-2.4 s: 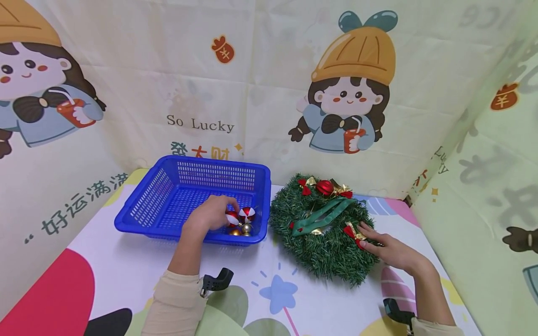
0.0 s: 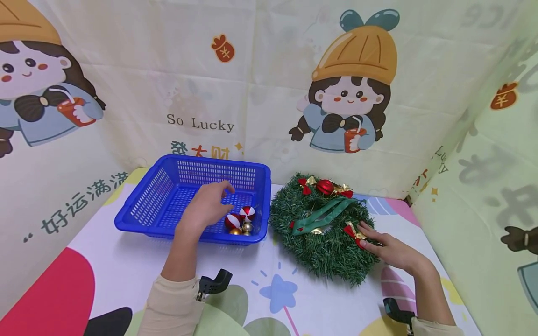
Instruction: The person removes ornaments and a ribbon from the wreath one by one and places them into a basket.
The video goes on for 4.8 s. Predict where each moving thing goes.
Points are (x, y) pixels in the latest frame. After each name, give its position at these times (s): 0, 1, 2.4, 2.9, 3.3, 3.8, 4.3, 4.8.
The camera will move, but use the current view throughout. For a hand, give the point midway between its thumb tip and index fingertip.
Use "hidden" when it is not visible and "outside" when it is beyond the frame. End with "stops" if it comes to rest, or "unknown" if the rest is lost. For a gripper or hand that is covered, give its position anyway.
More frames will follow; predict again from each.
left hand: (231, 201) (253, 188) (296, 181) (306, 182) (311, 184) (320, 183) (323, 182) (328, 186)

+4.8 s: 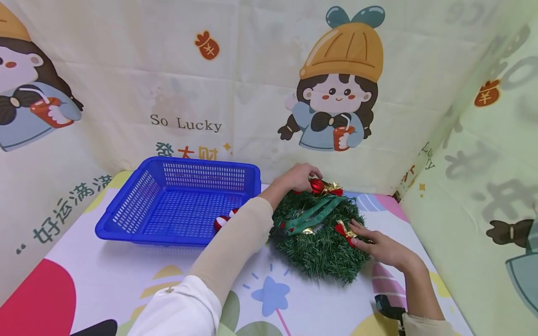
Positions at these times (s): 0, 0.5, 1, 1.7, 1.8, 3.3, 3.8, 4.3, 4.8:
shiny red ball ornament: (317, 186) (317, 186) (316, 187) (317, 185) (318, 183) (309, 192) (287, 200) (261, 200) (241, 198)
left hand: (318, 185) (318, 187) (319, 189) (319, 186) (319, 185) (313, 194) (290, 202) (263, 201) (241, 199)

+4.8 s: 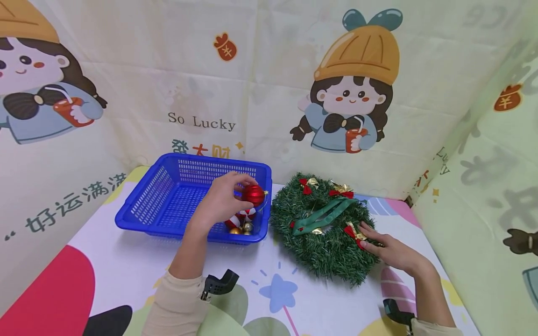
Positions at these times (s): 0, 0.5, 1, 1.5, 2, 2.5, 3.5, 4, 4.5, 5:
shiny red ball ornament: (253, 195) (236, 208) (221, 217) (219, 222) (217, 223) stops
left hand: (253, 196) (235, 210) (219, 218) (216, 224) (213, 225) (212, 224) (215, 224) (218, 211) (231, 191) (253, 190)

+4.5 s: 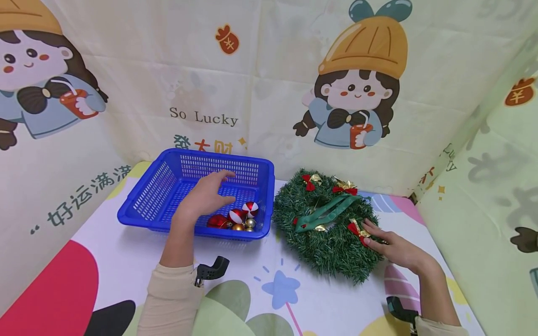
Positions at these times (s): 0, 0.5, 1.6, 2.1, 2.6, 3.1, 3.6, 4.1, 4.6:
left hand: (233, 187) (255, 187) (305, 220) (308, 223) (309, 225) (310, 229) (305, 231) (302, 227) (295, 223)

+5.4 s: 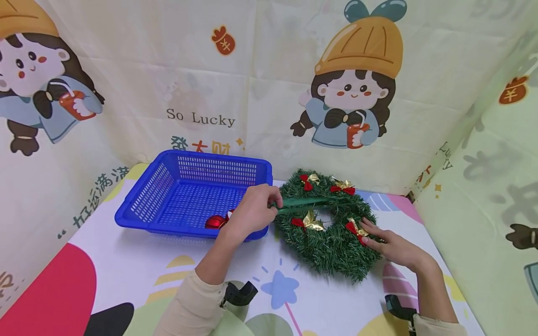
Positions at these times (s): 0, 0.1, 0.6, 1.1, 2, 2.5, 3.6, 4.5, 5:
green satin ribbon: (303, 202) (302, 202) (301, 203) (290, 200) (264, 194) (250, 192) (230, 190) (227, 193) (228, 200)
left hand: (276, 211) (274, 210) (266, 205) (256, 201) (226, 183) (207, 176) (172, 168) (170, 174) (186, 178)

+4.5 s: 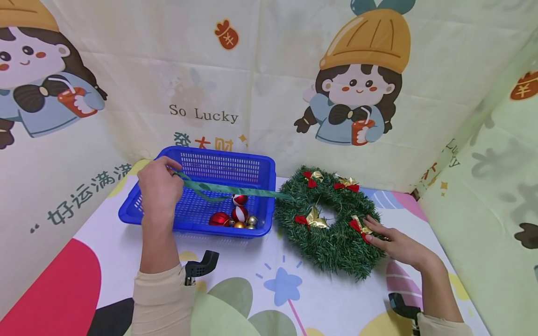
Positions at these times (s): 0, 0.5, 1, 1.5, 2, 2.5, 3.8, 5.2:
green satin ribbon: (230, 190) (231, 197) (235, 203) (241, 206) (254, 201) (262, 196) (242, 196) (237, 201)
left hand: (173, 172) (189, 175) (209, 178) (232, 186) (252, 194) (260, 197) (236, 196) (229, 202)

